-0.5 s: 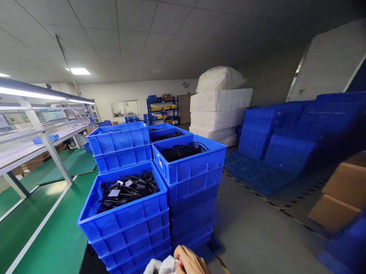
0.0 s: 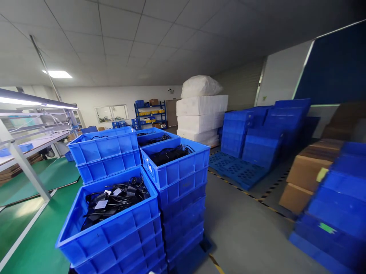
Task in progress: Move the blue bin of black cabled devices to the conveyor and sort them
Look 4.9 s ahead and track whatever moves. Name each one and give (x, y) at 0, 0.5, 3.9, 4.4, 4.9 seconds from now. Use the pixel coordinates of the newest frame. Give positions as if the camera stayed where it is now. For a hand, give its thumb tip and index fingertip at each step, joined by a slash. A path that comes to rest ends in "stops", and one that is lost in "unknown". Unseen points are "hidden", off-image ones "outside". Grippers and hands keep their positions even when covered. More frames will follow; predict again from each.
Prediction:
blue bin of black cabled devices: (112, 213) (112, 213) hidden outside outside

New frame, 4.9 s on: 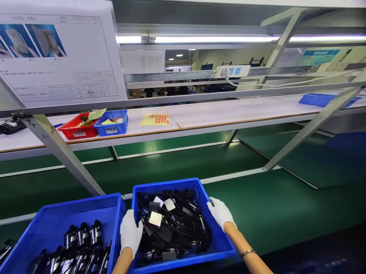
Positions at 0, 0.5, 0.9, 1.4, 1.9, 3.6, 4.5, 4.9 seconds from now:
blue bin of black cabled devices: (176, 225) (173, 224) (174, 224) (178, 228) (176, 229) hidden (189, 212) (190, 212)
bunch of black cabled devices: (173, 225) (171, 220) (174, 223) (170, 225) (173, 223) (174, 221) (188, 205) (185, 206)
left hand: (144, 222)/(141, 210) (200, 246)/(191, 225) (204, 230)/(200, 228) (171, 195)/(170, 201) (171, 197)/(168, 205) (174, 207)/(172, 213) (188, 192)/(187, 196) (172, 213)/(169, 205)
right hand: (204, 204)/(205, 204) (223, 245)/(216, 245) outside (219, 253)/(212, 249) (180, 201)/(179, 205) unknown

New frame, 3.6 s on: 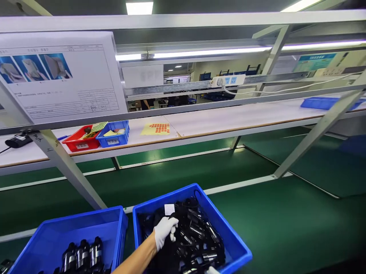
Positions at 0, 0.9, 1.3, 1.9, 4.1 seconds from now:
blue bin of black cabled devices: hidden (195, 225) (196, 226) (188, 226) (190, 231)
bunch of black cabled devices: (178, 236) (192, 218) (190, 219) (185, 225) (187, 246)
left hand: (179, 220)/(177, 227) (192, 203)/(192, 207) (177, 227)/(173, 218) (184, 273)/(179, 264) outside

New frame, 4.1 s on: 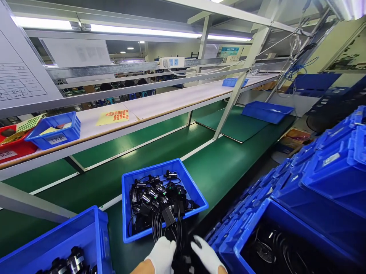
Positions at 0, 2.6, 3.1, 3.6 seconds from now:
bunch of black cabled devices: (165, 212) (168, 217) (168, 222) hidden

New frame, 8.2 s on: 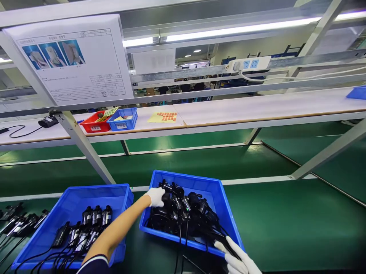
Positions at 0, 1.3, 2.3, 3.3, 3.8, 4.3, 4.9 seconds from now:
bunch of black cabled devices: (189, 217) (194, 224) (194, 216) (197, 221) (194, 224) (191, 226) (190, 227)
black cabled device with adapter: (169, 205) (163, 224) (163, 224) (163, 225) (161, 233) (157, 243) (156, 248)
left hand: (166, 203)/(165, 197) (188, 241)/(195, 262) (198, 231)/(197, 227) (183, 222)/(178, 221) (170, 269)/outside outside outside/(162, 270)
right hand: (228, 241)/(217, 246) (220, 225)/(215, 234) (222, 227)/(222, 238) (225, 238)/(224, 253) (219, 256)/(216, 272) (197, 271)/outside outside

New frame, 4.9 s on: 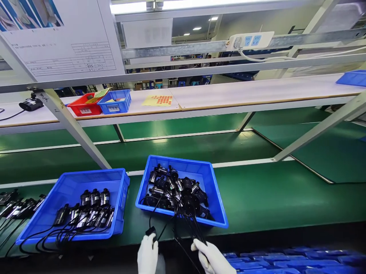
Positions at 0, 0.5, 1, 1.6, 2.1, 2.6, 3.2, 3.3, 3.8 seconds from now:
black cabled device with adapter: (151, 221) (152, 219) (152, 219) (152, 219) (152, 219) (161, 202) (152, 197) (153, 196) (149, 187)
left hand: (155, 242)/(156, 237) (176, 233)/(176, 243) (179, 228)/(181, 230) (182, 227)/(181, 238) (164, 226)/(168, 221) (156, 196)/(157, 202) (143, 186)/(145, 192) (143, 186)/(144, 191) (138, 171)/(142, 173)
right hand: (192, 237)/(192, 250) (194, 237)/(193, 249) (185, 237)/(186, 249) (181, 243)/(180, 246) (175, 243)/(168, 240) unknown

